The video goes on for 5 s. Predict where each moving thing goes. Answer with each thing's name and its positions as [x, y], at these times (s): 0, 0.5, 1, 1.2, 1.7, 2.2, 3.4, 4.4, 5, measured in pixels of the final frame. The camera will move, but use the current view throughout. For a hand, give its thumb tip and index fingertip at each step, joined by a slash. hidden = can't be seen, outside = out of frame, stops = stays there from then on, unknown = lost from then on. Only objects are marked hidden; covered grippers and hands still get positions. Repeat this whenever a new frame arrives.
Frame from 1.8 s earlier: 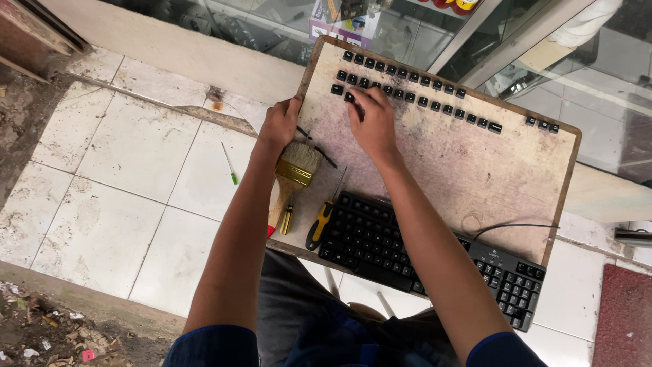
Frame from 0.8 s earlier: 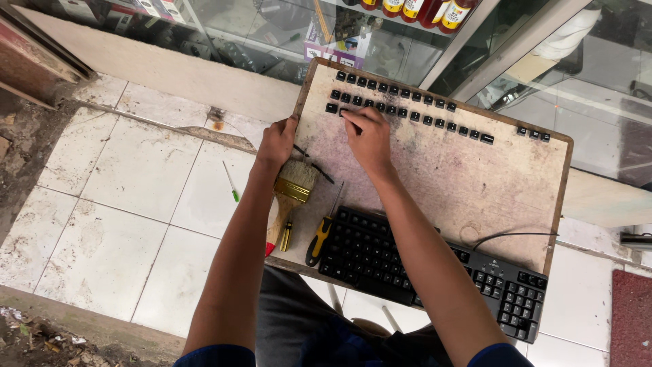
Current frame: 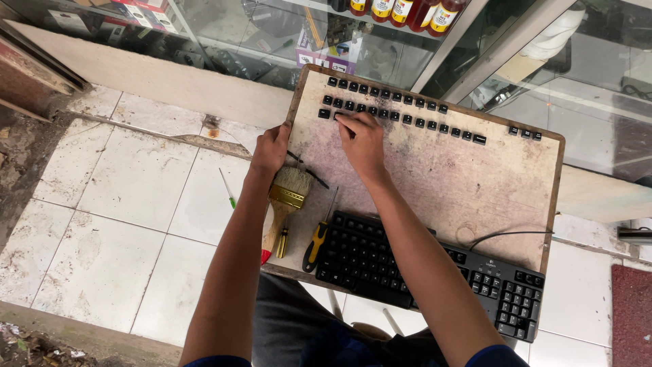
black keycap: hidden hidden hidden hidden hidden [360, 240] [351, 123] [350, 119] [349, 118]
left hand: [285, 120]/[287, 123] [287, 120]/[287, 124] [291, 118]/[287, 125] [289, 121]/[290, 131] [286, 120]/[285, 144] [289, 123]/[291, 134] stops
right hand: [339, 123]/[334, 117] [337, 123]/[333, 116] [339, 124]/[339, 109] [366, 156]/[364, 144] [350, 260]/[354, 242] [358, 238]/[357, 235] [353, 128]/[351, 116] [353, 127]/[347, 117] [349, 126]/[354, 111]

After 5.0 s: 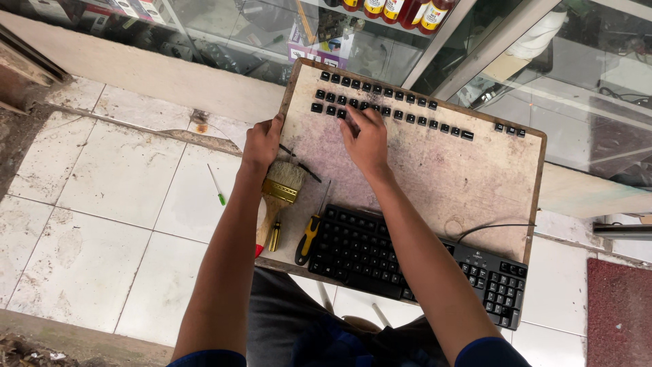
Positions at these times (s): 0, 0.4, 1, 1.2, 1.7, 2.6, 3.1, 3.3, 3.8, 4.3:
black keycap: hidden hidden hidden hidden hidden hidden [366, 229] [366, 163] [366, 158] [359, 130]
right hand: [341, 121]/[346, 106] [344, 119]/[346, 106] [343, 119]/[340, 110] [344, 118]/[341, 109] [344, 117]/[342, 106] [358, 257]/[359, 242] [366, 228]/[363, 227] [369, 165]/[368, 162] [370, 170]/[369, 156] [360, 136]/[361, 126]

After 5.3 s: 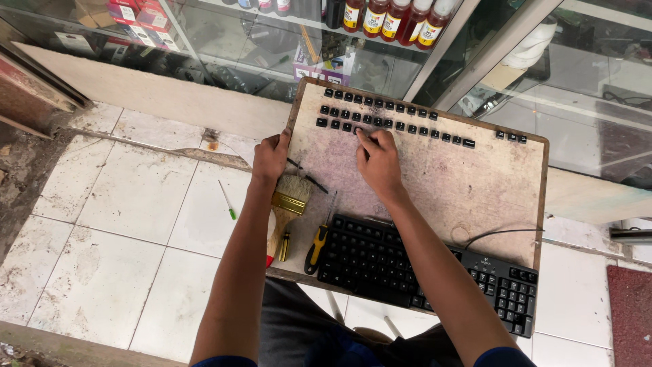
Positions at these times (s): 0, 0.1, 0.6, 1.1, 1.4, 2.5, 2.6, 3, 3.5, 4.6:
black keycap: hidden hidden hidden hidden hidden hidden hidden hidden [376, 165] [371, 134]
right hand: [363, 141]/[355, 130] [364, 141]/[355, 129] [365, 142]/[356, 130] [368, 142]/[356, 129] [368, 141]/[356, 129] [372, 269]/[375, 255] [374, 261]/[376, 256] [381, 240]/[384, 238] [379, 166]/[377, 159] [372, 140]/[373, 128]

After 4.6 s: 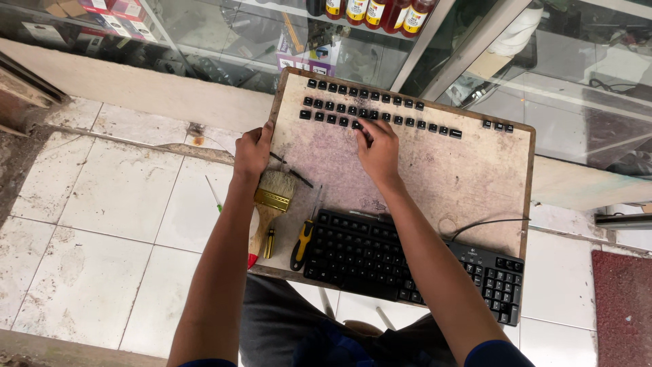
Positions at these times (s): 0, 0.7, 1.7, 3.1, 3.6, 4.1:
black keycap: hidden hidden hidden [375, 151] [368, 129] [369, 127]
right hand: [358, 131]/[357, 119] [358, 131]/[360, 116] [368, 259]/[369, 251] [376, 157]/[377, 147] [368, 137]/[370, 125] [367, 136]/[370, 123]

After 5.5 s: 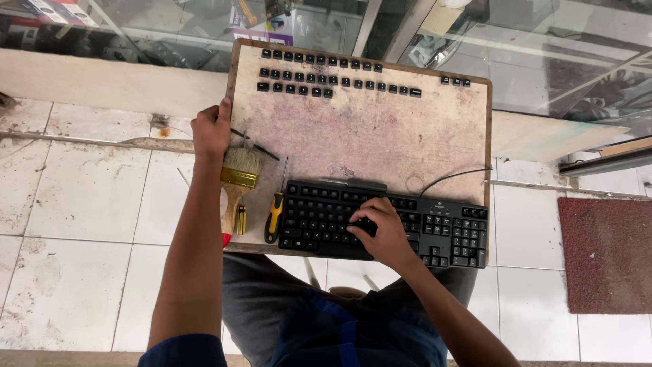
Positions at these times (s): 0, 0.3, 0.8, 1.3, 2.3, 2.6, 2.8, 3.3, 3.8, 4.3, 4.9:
black keycap: hidden hidden [342, 134] [345, 118] [339, 97] stops
right hand: [351, 224]/[351, 219] [353, 189]/[353, 184] [346, 134]/[341, 125] [345, 126]/[344, 114] [338, 105]/[337, 90] [337, 105]/[337, 90] [337, 104]/[337, 89] [348, 127]/[352, 110] [359, 227]/[357, 212] [371, 189]/[373, 187] [356, 128]/[357, 116]

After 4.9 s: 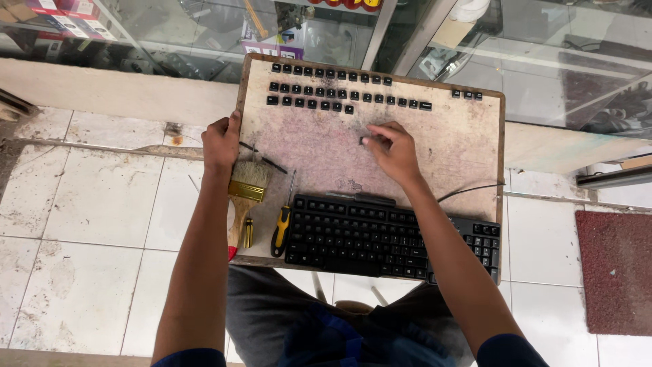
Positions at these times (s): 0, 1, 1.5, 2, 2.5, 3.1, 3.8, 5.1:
black keycap: [364, 140] [358, 119] [357, 118] [353, 120] [354, 123] [359, 116] stops
right hand: [364, 141]/[366, 129] [360, 123]/[359, 114] [357, 121]/[356, 113] [354, 126]/[355, 115] [351, 127]/[355, 113] [353, 124]/[359, 115] [352, 122]/[359, 105] [357, 122]/[359, 107]

